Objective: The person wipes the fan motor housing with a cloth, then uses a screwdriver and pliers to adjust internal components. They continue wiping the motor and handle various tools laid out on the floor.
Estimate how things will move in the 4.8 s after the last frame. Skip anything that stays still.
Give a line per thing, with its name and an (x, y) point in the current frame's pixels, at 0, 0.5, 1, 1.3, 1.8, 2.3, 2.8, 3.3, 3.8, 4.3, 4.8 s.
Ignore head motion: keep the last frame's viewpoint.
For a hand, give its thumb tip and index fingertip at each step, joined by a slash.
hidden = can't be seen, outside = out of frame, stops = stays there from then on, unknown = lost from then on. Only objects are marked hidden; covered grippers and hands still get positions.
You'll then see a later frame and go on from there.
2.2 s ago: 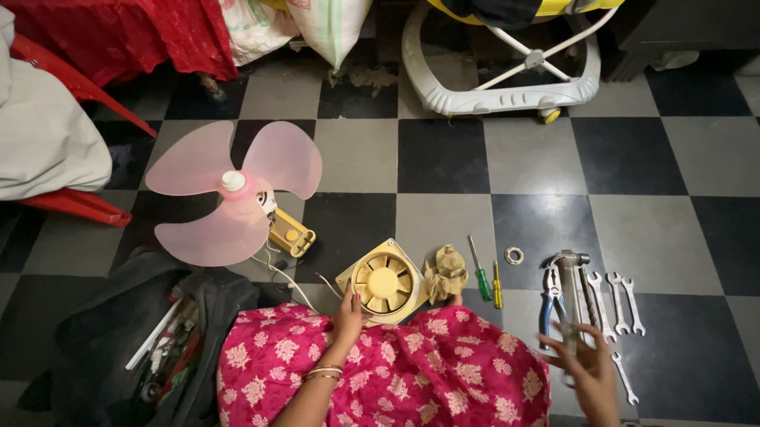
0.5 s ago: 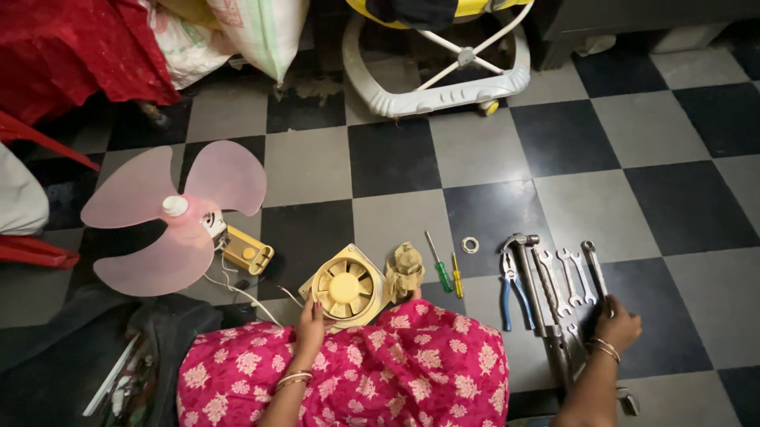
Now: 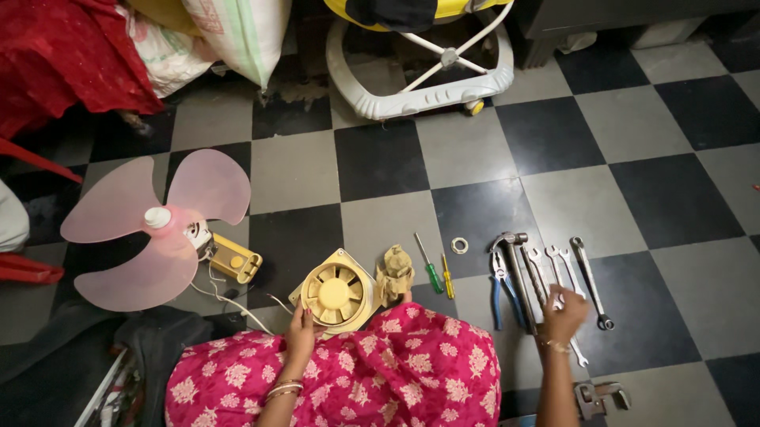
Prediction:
small white plastic tool with metal tip: hidden hidden hidden hidden hidden hidden hidden hidden (115, 383) (355, 294) (324, 300)
left hand: (309, 307)/(303, 294) (311, 307)/(307, 295) (315, 307)/(311, 296) (312, 308)/(305, 294) (308, 306)/(305, 294) (309, 307)/(305, 294) (313, 304)/(307, 293) (316, 307)/(302, 291) (317, 305)/(304, 291) (302, 307)/(292, 292) (315, 307)/(319, 294)
right hand: (552, 284)/(551, 283) (402, 391)/(402, 392) (290, 371)/(290, 368) (328, 299)/(328, 278) (329, 294)/(322, 281) (329, 297)/(326, 268) (143, 380)/(120, 376) (49, 417)/(47, 402) (126, 373)/(127, 356) (359, 271)/(346, 286) (327, 315)/(320, 273)

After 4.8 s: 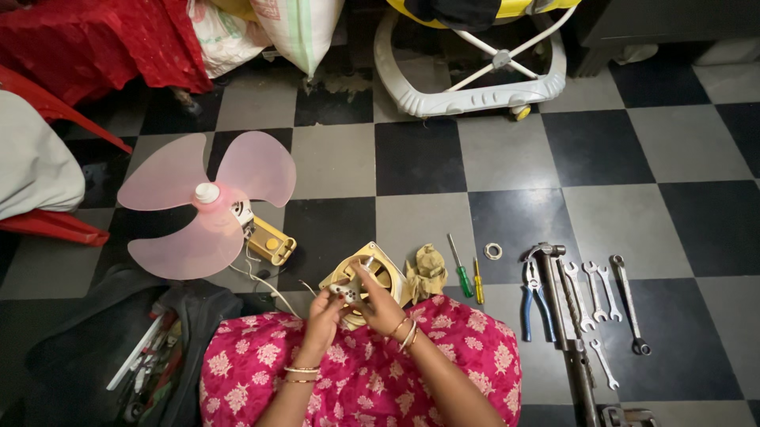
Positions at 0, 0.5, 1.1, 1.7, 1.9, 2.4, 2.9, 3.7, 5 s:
small cream square exhaust fan: (363, 285) (363, 285) (363, 285) (363, 285) (363, 285) (363, 285) (363, 285) (363, 285) (340, 262)
small white plastic tool with metal tip: (353, 288) (348, 297) (360, 298) (361, 301) (362, 302) (369, 302) (374, 294) (382, 283) (395, 267)
left hand: (342, 294)/(347, 282) (340, 306)/(339, 288) (358, 318)/(358, 297) (359, 319)/(359, 300) (360, 317)/(361, 300) (367, 321)/(366, 304) (340, 316)/(338, 292) (320, 312)/(306, 292) (344, 290)/(348, 289)
right hand: (355, 303)/(352, 261) (362, 292)/(361, 274) (363, 290)/(359, 280) (367, 290)/(359, 279) (367, 289)/(359, 279) (374, 288)/(365, 284) (370, 298)/(376, 263) (365, 288)/(377, 272) (388, 273)/(400, 269)

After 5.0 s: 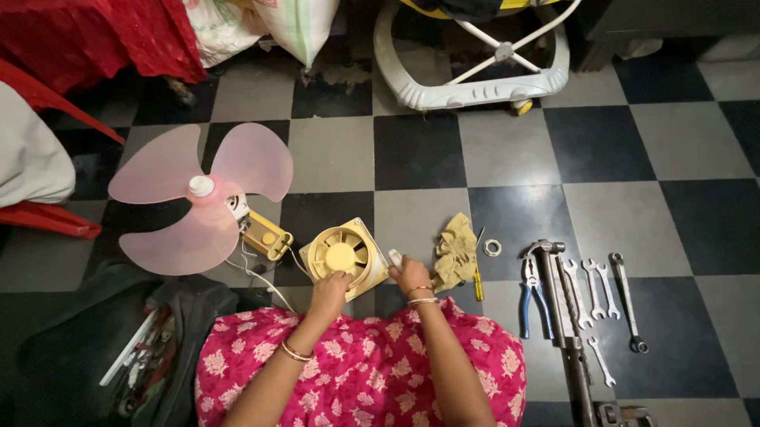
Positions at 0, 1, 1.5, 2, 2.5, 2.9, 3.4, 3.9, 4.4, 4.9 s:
small white plastic tool with metal tip: (397, 261) hidden hidden hidden hidden hidden (404, 251) (394, 256) (383, 261) (415, 247)
left hand: (346, 285)/(349, 284) (334, 254)/(305, 239) (320, 253)/(315, 246) (321, 254)/(317, 251) (324, 254)/(314, 248) (329, 254)/(312, 245) (324, 253)/(314, 244) (326, 255)/(317, 248) (322, 254)/(317, 248) (340, 275)/(331, 260)
right hand: (389, 267)/(401, 263) (379, 272)/(378, 264) (382, 269)/(386, 244) (390, 259)/(396, 242) (392, 267)/(372, 250) (406, 290)/(396, 268) (402, 273)/(395, 263) (383, 270)/(388, 259) (380, 271)/(388, 259) (402, 249)/(419, 249)

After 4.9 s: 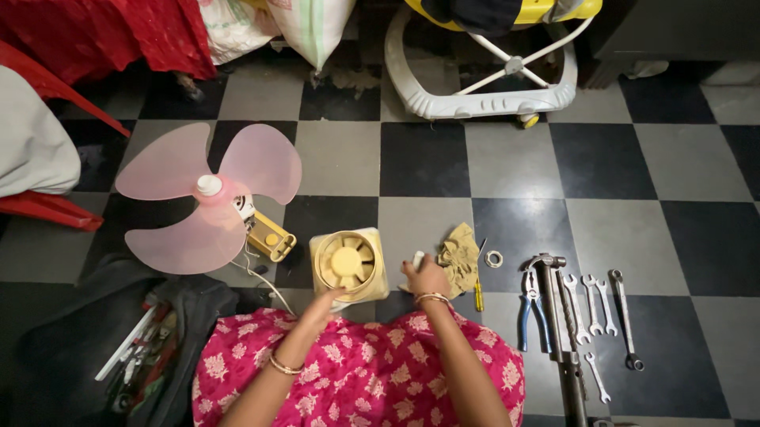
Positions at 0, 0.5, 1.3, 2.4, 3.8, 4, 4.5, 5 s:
small white plastic tool with metal tip: (418, 262) (412, 264) (401, 266) (400, 260) hidden (396, 255) (397, 263) (402, 268)
right hand: (405, 263)/(421, 265) (401, 267)/(417, 261) (392, 269)/(406, 265) (391, 281)/(389, 260) (373, 271)/(394, 271) (384, 259)/(399, 257) (394, 282)/(393, 259) (396, 280)/(408, 281)

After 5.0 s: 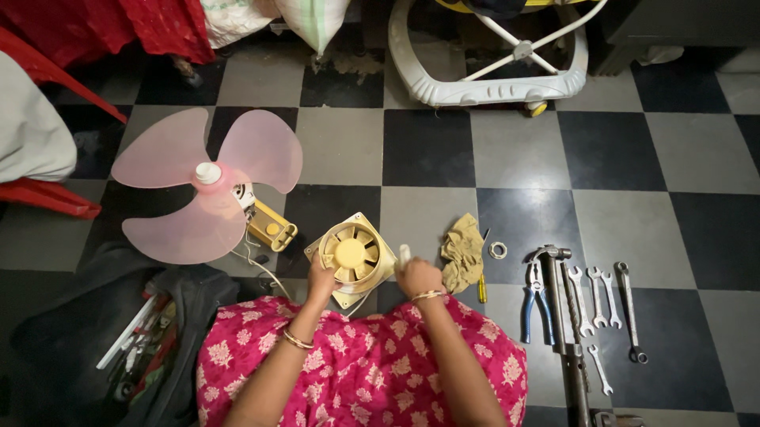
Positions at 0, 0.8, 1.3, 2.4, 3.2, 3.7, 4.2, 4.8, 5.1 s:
left hand: (333, 269)/(325, 245) (334, 266)/(326, 244) (333, 264)/(324, 241) (261, 409)/(284, 402) (333, 266)/(323, 235) (347, 280)/(319, 236) (348, 285)/(322, 230) (358, 297)/(332, 235) (359, 295)/(330, 234)
right hand: (398, 268)/(410, 269) (391, 264)/(399, 253) (397, 259)/(397, 243) (401, 261)/(397, 242) (407, 261)/(409, 249) (390, 260)/(402, 258) (387, 254)/(389, 244) (387, 265)/(403, 252) (391, 247)/(408, 238)

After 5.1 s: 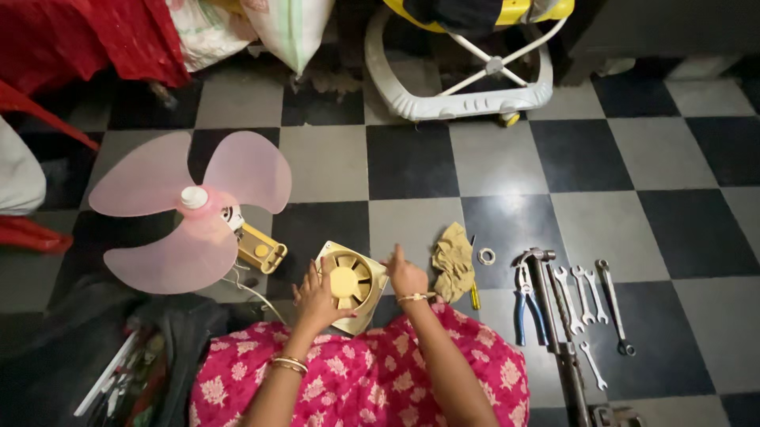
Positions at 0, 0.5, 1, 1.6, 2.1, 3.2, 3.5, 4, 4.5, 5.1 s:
small white plastic tool with metal tip: hidden (390, 250) (381, 285) (387, 273) (385, 281) hidden hidden hidden hidden hidden
left hand: (356, 316)/(322, 257) (359, 312)/(330, 253) (360, 290)/(308, 253) (362, 297)/(310, 255) (356, 304)/(311, 254) (351, 303)/(312, 262) stops
right hand: (383, 264)/(399, 254) (381, 268)/(387, 246) (377, 295)/(383, 281) (390, 279)/(396, 267) (387, 290)/(389, 280) (389, 295)/(390, 275) (382, 292)/(385, 285) (377, 291)/(383, 263) (385, 297)/(379, 287) (381, 295)/(391, 280)

